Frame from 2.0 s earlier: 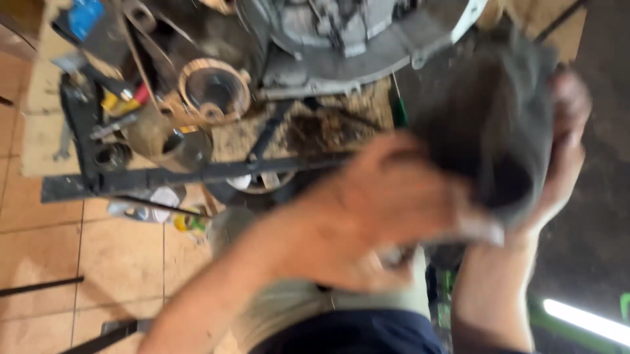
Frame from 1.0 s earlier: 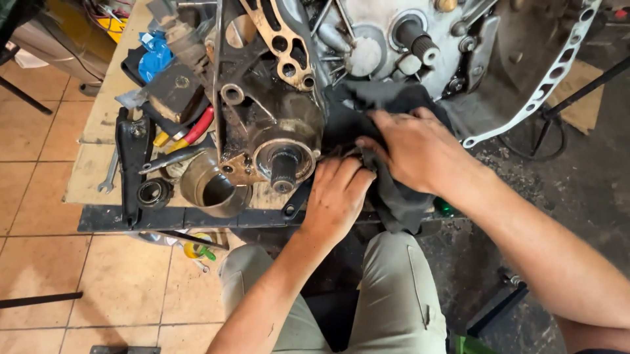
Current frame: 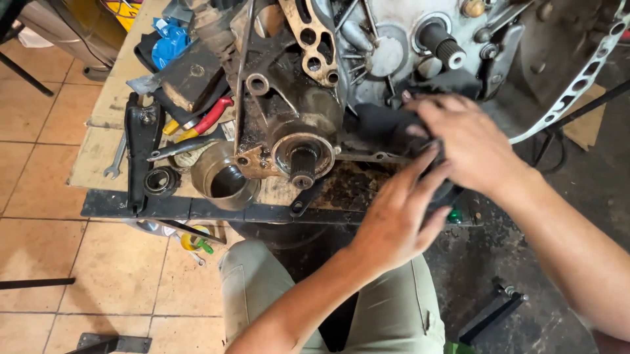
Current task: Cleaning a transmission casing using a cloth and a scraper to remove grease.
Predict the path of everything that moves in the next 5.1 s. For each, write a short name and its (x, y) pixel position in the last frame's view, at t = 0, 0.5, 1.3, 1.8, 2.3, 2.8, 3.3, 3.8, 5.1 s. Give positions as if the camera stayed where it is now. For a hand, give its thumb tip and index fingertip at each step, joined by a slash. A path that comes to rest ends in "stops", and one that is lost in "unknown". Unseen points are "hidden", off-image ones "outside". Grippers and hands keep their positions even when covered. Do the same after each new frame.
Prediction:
dark grey cloth: (408, 133) (422, 160) (424, 164) (489, 204) (575, 256) (458, 119) (452, 115) (420, 125) (381, 100)
left hand: (451, 208)/(454, 164) (400, 180)/(411, 163) (395, 188)/(404, 174) (589, 274)/(556, 179) (554, 220)/(527, 186) (420, 200)/(424, 207) (392, 152)/(392, 155) (395, 159)/(394, 168) (393, 159)/(396, 170)
right hand: (418, 133)/(409, 111) (440, 151)/(418, 138) (440, 163)/(438, 133) unknown

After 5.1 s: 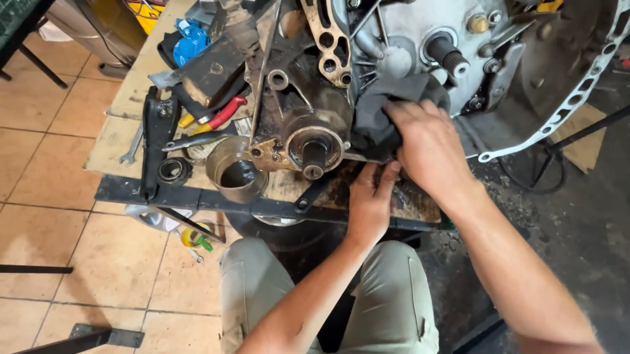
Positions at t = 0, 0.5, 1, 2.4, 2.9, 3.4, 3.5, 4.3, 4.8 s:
dark grey cloth: (386, 108) (377, 45) (374, 73) outside (490, 9) (500, 21) (472, 8) (484, 37) (460, 52)
left hand: (395, 164)/(398, 175) (385, 174)/(389, 164) (391, 173)/(393, 170) (386, 166)/(386, 178) (391, 159)/(389, 182) (384, 161)/(382, 178) (387, 161)/(379, 185) (389, 163)/(390, 181) (390, 158)/(395, 170)
right hand: (411, 147)/(389, 113) (373, 56)/(367, 20) (379, 69)/(360, 44) outside outside outside (432, 13)/outside (481, 71)/(481, 47) (476, 68)/(453, 45)

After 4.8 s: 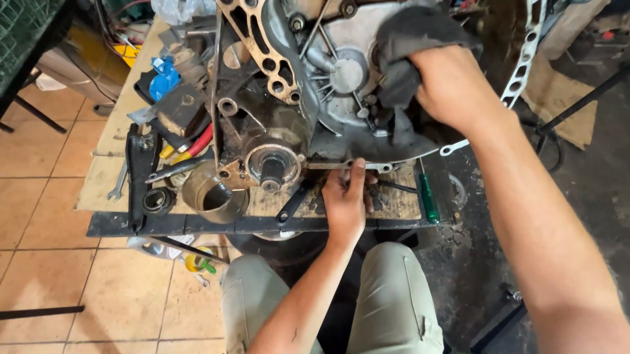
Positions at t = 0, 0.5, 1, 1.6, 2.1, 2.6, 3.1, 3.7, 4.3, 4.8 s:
dark grey cloth: (408, 54) (388, 142) (362, 144) (387, 149) (424, 154) (281, 168) (292, 162) (286, 166) (266, 144) (263, 149)
left hand: (359, 161)/(368, 172) (314, 179)/(320, 172) (309, 185)/(314, 164) (357, 217)/(330, 175) (371, 248)/(351, 212) (267, 193)/(245, 175) (270, 188)/(251, 182) (236, 192)/(203, 167) (273, 181)/(217, 163) (274, 189)/(212, 169)
right hand: (426, 67)/(401, 48) (388, 193)/(383, 172) (325, 192)/(332, 190) (365, 198)/(371, 190) (329, 178)/(324, 169) (290, 176)/(298, 189) (299, 191)/(304, 180) (296, 179)/(310, 195) (251, 169)/(263, 151) (252, 171)/(277, 166)

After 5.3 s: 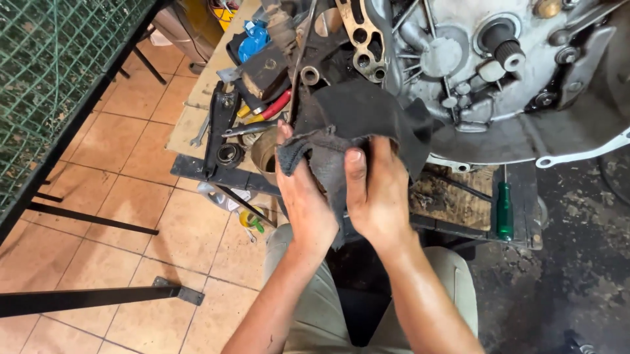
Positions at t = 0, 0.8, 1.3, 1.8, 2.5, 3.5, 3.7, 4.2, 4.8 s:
dark grey cloth: (349, 138) (376, 113) (366, 150) (346, 193) (376, 168) (344, 182) (351, 179) stops
left hand: (336, 159)/(285, 130) (344, 167)/(286, 124) (331, 179)/(287, 124) (317, 170)/(286, 125) (332, 225)/(336, 200) (335, 185)/(308, 151) (336, 180)/(328, 154) (329, 181)/(331, 161) (346, 197)/(331, 165)
right hand: (351, 147)/(357, 140) (374, 130)/(379, 112) (357, 176)/(378, 152) (340, 200)/(335, 189) (352, 177)/(361, 166) (356, 220)/(411, 214) (362, 215)/(412, 204) (355, 218)/(397, 202) (355, 212)/(388, 201)

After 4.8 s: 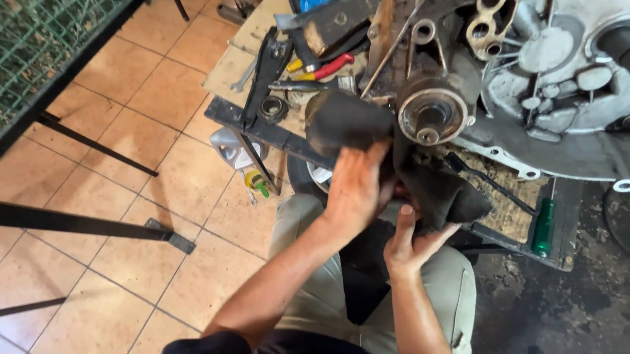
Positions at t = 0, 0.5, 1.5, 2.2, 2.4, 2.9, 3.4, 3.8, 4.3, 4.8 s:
dark grey cloth: (404, 162) (413, 172) (392, 165) (405, 171) (408, 165) (417, 156) (407, 154) (399, 200) (570, 265) (527, 257)
left hand: (389, 181)/(387, 146) (397, 186)/(407, 171) (389, 169)/(383, 153) (390, 196)/(390, 182) (386, 171)/(386, 154) (385, 172)/(381, 154) (391, 174)/(385, 156) (379, 233)/(367, 215) (590, 274)/(615, 247) (531, 233)/(509, 227)
right hand: (405, 199)/(450, 195) (428, 201)/(433, 201) (409, 174)/(421, 166) (406, 193)/(423, 191) (395, 167)/(429, 145) (416, 161)/(441, 157) (404, 167)/(402, 170) (423, 234)/(423, 225) (560, 294)/(583, 268) (551, 278)/(540, 264)

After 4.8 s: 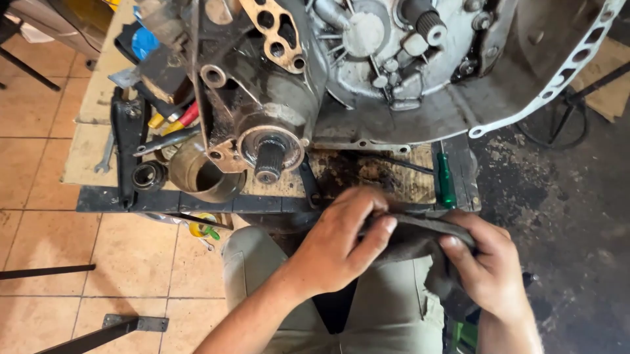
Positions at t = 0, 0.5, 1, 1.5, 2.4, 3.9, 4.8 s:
dark grey cloth: (418, 236) (385, 213) (391, 202) (386, 195) (466, 122) (488, 92) (495, 103)
green-handled screwdriver: (444, 174) (447, 177) (465, 171) (507, 216) (572, 214) (526, 136) (502, 173)
left hand: (397, 227)/(388, 219) (386, 197)/(388, 196) (387, 162)/(383, 169) (381, 154)/(382, 149) (476, 175)/(530, 117) (491, 136)/(491, 91) (472, 131)/(488, 99)
right hand: (449, 242)/(441, 227) (444, 176)/(452, 159) (459, 170)/(469, 169) (510, 233)/(508, 217) (579, 233)/(593, 218) (553, 139)/(521, 166) (483, 150)/(471, 172)

